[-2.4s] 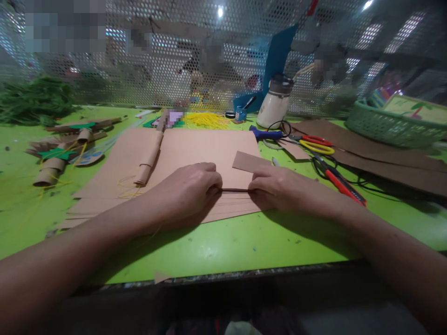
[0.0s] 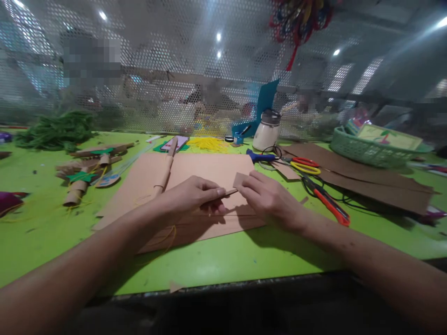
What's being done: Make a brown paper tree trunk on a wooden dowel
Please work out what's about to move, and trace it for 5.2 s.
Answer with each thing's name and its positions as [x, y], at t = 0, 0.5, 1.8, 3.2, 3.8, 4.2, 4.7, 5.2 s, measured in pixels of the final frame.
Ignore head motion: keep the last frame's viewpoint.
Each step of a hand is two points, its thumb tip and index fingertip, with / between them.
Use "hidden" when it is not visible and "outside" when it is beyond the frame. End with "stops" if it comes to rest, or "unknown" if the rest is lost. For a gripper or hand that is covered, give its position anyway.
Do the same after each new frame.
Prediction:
narrow folded brown paper strip: [230, 193] [235, 190] [230, 185] [211, 174] stops
brown paper rectangle: [242, 180] [242, 180] [242, 180] [227, 202] [228, 194] [230, 193] [223, 202] [228, 209]
left hand: [231, 192]/[229, 209] [231, 197]/[230, 201] [218, 191]/[215, 199] unknown
right hand: [244, 193]/[244, 200] [238, 196]/[234, 185] [250, 174]/[243, 183] [237, 194]/[240, 198] [235, 187]/[239, 189] [238, 186]/[240, 183] [237, 197]/[235, 197] [238, 198]/[237, 199]

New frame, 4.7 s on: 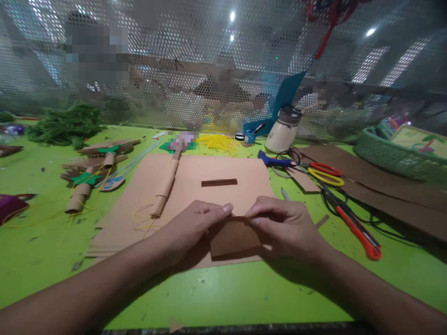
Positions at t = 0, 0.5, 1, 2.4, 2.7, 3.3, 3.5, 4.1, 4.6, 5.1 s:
brown paper rectangle: [235, 235] [240, 242] [240, 243] [243, 243] [244, 246] [245, 245] [245, 245] [243, 248] [244, 246] [245, 239]
left hand: [234, 206]/[240, 230] [240, 226]/[237, 244] [239, 225]/[234, 245] [236, 226]/[228, 246] [240, 226]/[228, 247] [240, 224]/[228, 244] [240, 226]/[229, 245] [241, 228]/[236, 246] [241, 227]/[234, 246] [241, 225]/[232, 242]
right hand: [250, 221]/[247, 220] [252, 222]/[250, 222] [246, 231]/[242, 220] [247, 216]/[251, 221] [247, 214]/[254, 221] [245, 217]/[248, 224] [245, 219]/[251, 225] [240, 224]/[246, 228] [242, 222]/[249, 227] [251, 208]/[244, 218]

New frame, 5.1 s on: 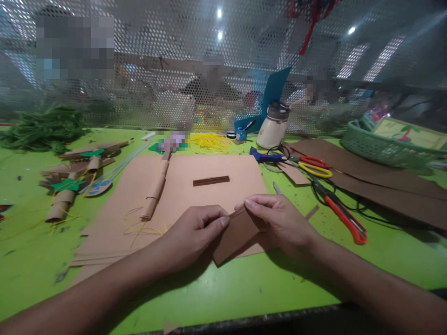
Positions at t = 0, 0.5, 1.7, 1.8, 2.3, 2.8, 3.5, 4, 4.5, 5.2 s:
brown paper rectangle: [237, 234] [237, 237] [235, 238] [234, 236] [233, 218] [234, 215] [230, 215] stops
left hand: [233, 221]/[225, 239] [236, 221]/[227, 238] [233, 223]/[227, 235] [231, 222]/[228, 233] [219, 209]/[219, 215] [221, 226]/[218, 232] [218, 219]/[215, 228] [216, 218]/[218, 224] [223, 222]/[228, 227] [219, 229]/[216, 235]
right hand: [242, 204]/[236, 214] [238, 212]/[244, 217] [237, 215]/[243, 221] [240, 213]/[243, 220] [247, 207]/[243, 215] [245, 224]/[248, 234] [241, 217]/[242, 224] [244, 217]/[244, 221] [243, 218]/[236, 222] [242, 227]/[233, 229]

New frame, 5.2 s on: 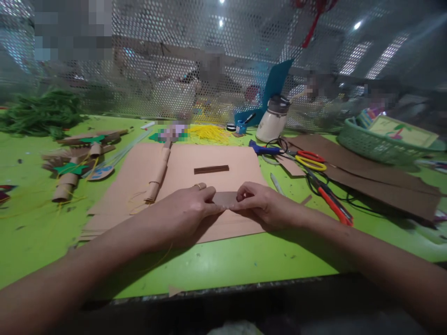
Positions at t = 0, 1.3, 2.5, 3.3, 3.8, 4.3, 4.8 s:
brown paper rectangle: [226, 200] [227, 199] [228, 212] stops
right hand: [239, 212]/[230, 214] [246, 209]/[248, 216] [236, 202]/[235, 207] [237, 203]/[236, 209] [238, 203]/[232, 209] [238, 205]/[240, 210] [242, 205]/[243, 209]

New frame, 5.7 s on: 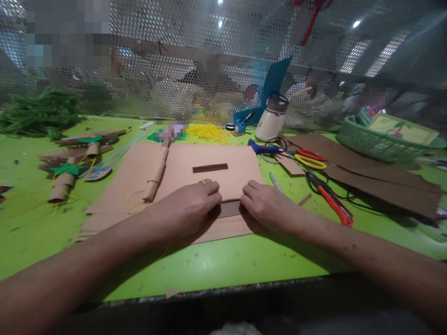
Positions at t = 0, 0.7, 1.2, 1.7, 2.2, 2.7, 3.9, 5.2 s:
brown paper rectangle: [230, 208] [224, 203] [230, 202] [232, 206] [232, 209] [229, 211] [229, 192] [230, 203]
left hand: [218, 206]/[216, 213] [223, 195]/[214, 208] [228, 202]/[223, 209] [227, 201]/[227, 209] [221, 204]/[218, 216] [217, 209]/[217, 218] [215, 190]/[220, 196] [219, 204]/[215, 209]
right hand: [245, 202]/[248, 207] [242, 195]/[237, 197] [238, 197]/[238, 203] [239, 199]/[238, 205] [241, 203]/[239, 210] [242, 207]/[242, 214] [245, 190]/[238, 194] [242, 205]/[242, 209]

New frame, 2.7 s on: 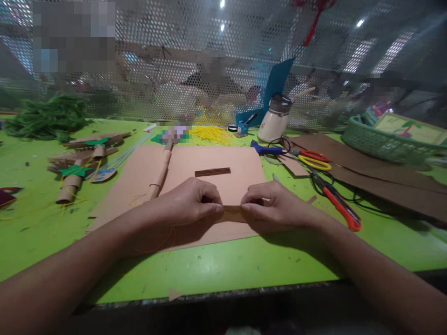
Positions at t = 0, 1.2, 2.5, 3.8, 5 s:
brown paper rectangle: [233, 213] [232, 193] [233, 204] [230, 204] [228, 205]
left hand: [220, 210]/[220, 219] [219, 191]/[224, 198] [222, 205]/[218, 211] [216, 208]/[212, 212] [211, 207]/[210, 211]
right hand: [246, 209]/[245, 216] [248, 191]/[241, 195] [246, 207]/[245, 211] stops

